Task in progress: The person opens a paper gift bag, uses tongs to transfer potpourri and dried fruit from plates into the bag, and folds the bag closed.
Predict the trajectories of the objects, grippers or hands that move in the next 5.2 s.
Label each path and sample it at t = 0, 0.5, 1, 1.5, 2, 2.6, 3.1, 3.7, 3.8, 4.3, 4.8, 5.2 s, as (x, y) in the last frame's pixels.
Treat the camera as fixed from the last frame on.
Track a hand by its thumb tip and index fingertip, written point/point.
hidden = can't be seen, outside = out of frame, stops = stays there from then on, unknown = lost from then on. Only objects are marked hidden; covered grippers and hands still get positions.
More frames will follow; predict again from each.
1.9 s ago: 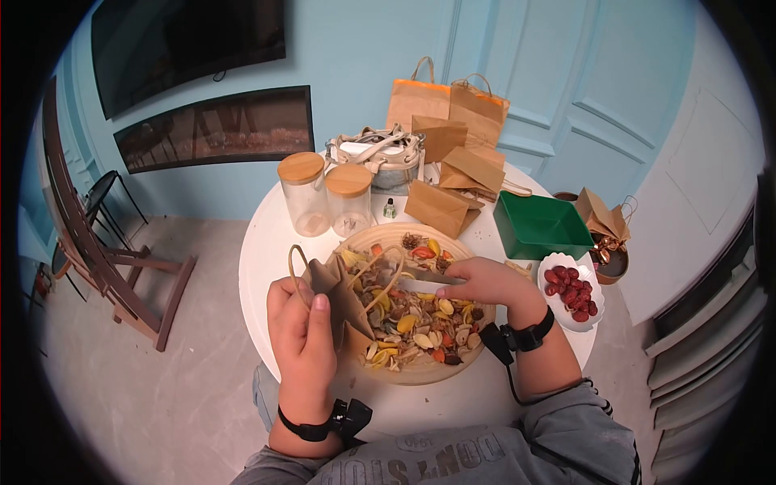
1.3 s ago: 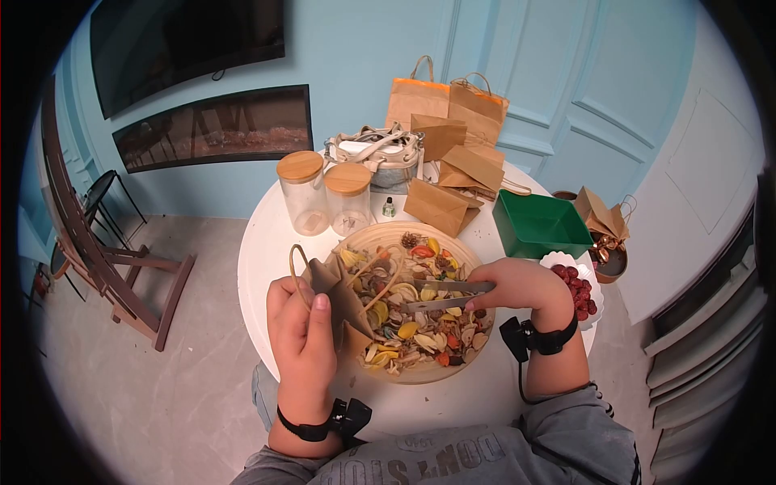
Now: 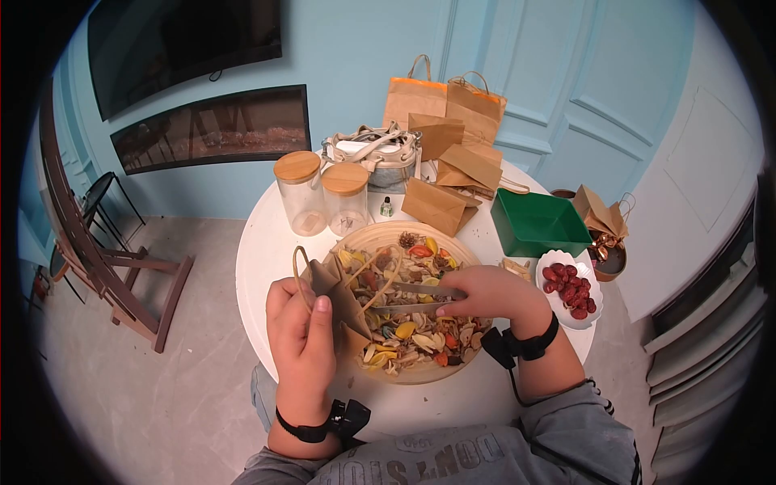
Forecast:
metal tongs: (418, 298) (422, 297) (424, 301) (426, 286) (442, 275) (425, 294) (430, 289) (436, 279) (436, 279) (431, 287) stops
right hand: (440, 314)/(449, 296) (444, 314)/(454, 294) (445, 317)/(456, 297) (450, 298)/(463, 287) (461, 292)/(475, 279) (446, 310)/(461, 295) (453, 300)/(464, 289) (453, 296)/(467, 283) (453, 297)/(467, 282) (450, 303)/(465, 286) stops

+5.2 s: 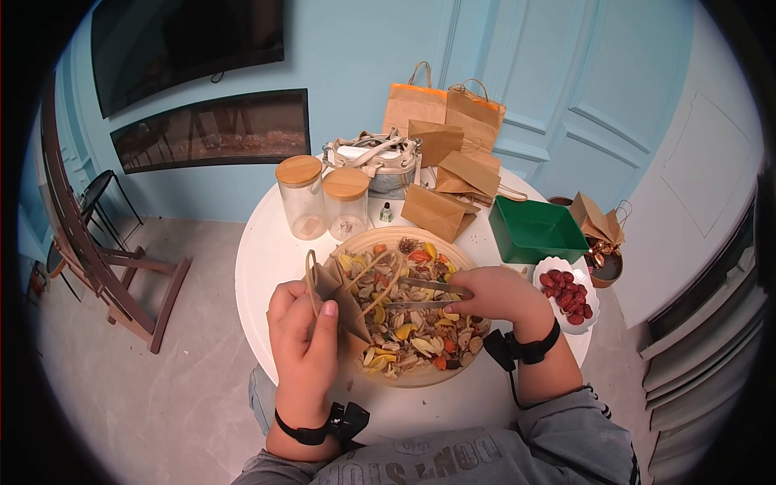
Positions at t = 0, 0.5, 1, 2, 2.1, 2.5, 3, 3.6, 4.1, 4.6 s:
metal tongs: (428, 295) (432, 290) (429, 293) (437, 281) (438, 280) (434, 285) stops
right hand: (446, 311)/(460, 294) (449, 306)/(462, 290) (447, 309)/(461, 293) (454, 299)/(469, 284) (455, 299)/(470, 284) (453, 301)/(467, 286) (450, 305)/(463, 289) (449, 305)/(462, 289) (448, 306)/(461, 290) (452, 302)/(464, 286)

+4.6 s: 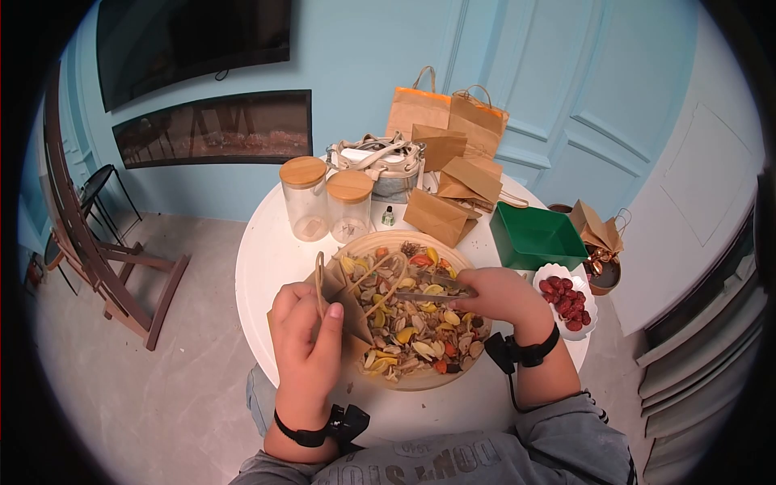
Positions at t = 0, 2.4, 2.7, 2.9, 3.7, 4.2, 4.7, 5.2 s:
metal tongs: (435, 290) (428, 294) (435, 289) (439, 277) (448, 276) (439, 294) (446, 282) (465, 250)
right hand: (454, 306)/(466, 291) (446, 311)/(460, 297) (452, 303)/(466, 290) (457, 298)/(472, 284) (468, 291)/(479, 283) (458, 307)/(471, 296) (470, 296)/(478, 289) (493, 279)/(513, 274)

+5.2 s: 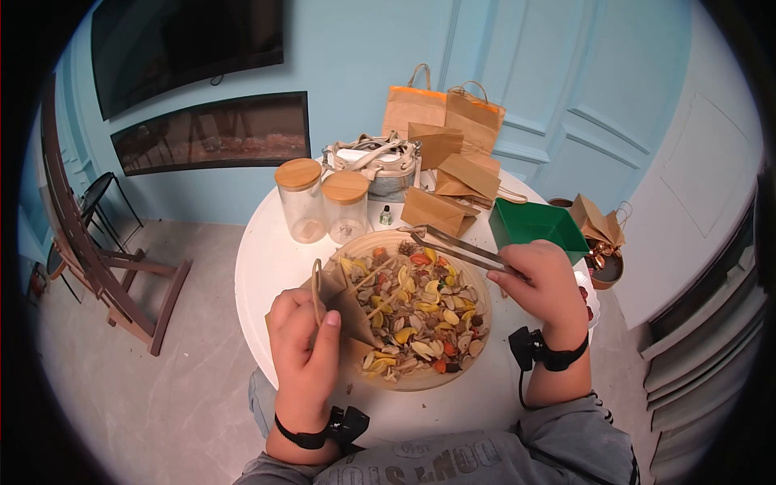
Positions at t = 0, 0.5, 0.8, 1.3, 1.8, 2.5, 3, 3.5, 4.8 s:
small brown paper gift bag: (346, 313) (342, 322) (339, 332) (318, 350) (344, 324) (345, 327) (345, 327) (345, 334) (337, 354)
metal tongs: (461, 249) (419, 310) (421, 334) (421, 355) (443, 309) (455, 270) (458, 254) (395, 328) (358, 352)
yellow potpourri petal: (430, 255) (430, 255) (430, 255) (430, 255) (430, 255) (431, 262) (426, 240) hidden hidden
left hand: (335, 319)/(331, 325) (322, 328)/(319, 339) (323, 378)/(304, 380) (270, 446)/(294, 417) (326, 342)/(321, 353) (319, 341)/(319, 354) (319, 342)/(316, 356) (320, 346)/(315, 361) (294, 444)/(286, 417)
right hand: (489, 278)/(510, 272) (456, 342)/(468, 312) (456, 354)/(465, 325) (467, 365)/(475, 339) (479, 330)/(491, 300) (470, 285)/(482, 275) (476, 272)/(491, 268) (443, 349)/(458, 325) (406, 394)/(397, 379)

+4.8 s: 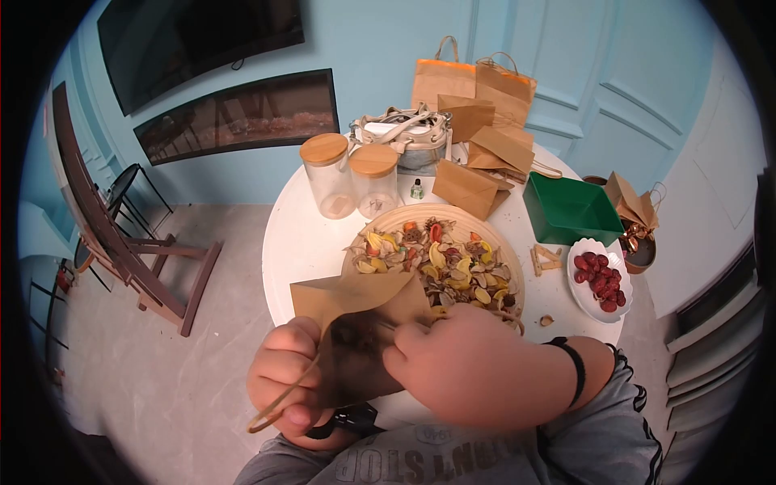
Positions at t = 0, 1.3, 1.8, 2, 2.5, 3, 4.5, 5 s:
small brown paper gift bag: (358, 333) (364, 342) (361, 336) (376, 331) (391, 328) (397, 330) (364, 335) (385, 337)
metal tongs: (382, 331) (392, 357) (393, 348) (410, 359) (620, 270) (606, 293) (609, 247) (607, 291)
left hand: (305, 427)/(302, 398) (286, 437)/(292, 402) (301, 436)/(307, 403) (312, 415)/(316, 393) (373, 379)/(348, 376) (379, 374)/(356, 374) (358, 366)/(340, 367) (381, 368)/(360, 369)
right hand: (429, 377)/(421, 360) (455, 403)/(441, 387) (455, 369)/(430, 344) (492, 370)/(468, 346) (631, 301)/(642, 272) (614, 311)/(621, 300) (619, 281)/(631, 257) (613, 312)/(620, 296)

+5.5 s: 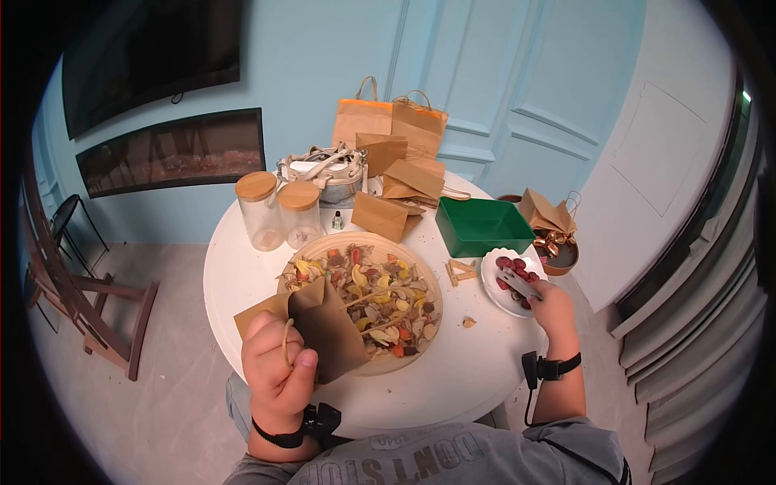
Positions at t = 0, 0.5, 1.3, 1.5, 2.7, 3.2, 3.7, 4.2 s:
small brown paper gift bag: (318, 330) (319, 330) (311, 331) (307, 322) (251, 347) (302, 323) (377, 360) (367, 341)
metal tongs: (519, 285) (519, 294) (370, 314) (416, 230) (405, 283) stops
left hand: (314, 353)/(300, 361) (316, 354)/(302, 362) (313, 348)/(300, 356) (298, 338)/(290, 349) (213, 407)/(248, 397) (232, 388)/(206, 348) (340, 350)/(341, 321) (284, 322)/(292, 304)
right hand: (530, 301)/(533, 286) (529, 308)/(533, 299) (422, 343)/(412, 301) (434, 283)/(439, 244) (311, 399)/(274, 346) (366, 320)/(365, 315) (415, 316)/(410, 311) (415, 345)/(391, 331)

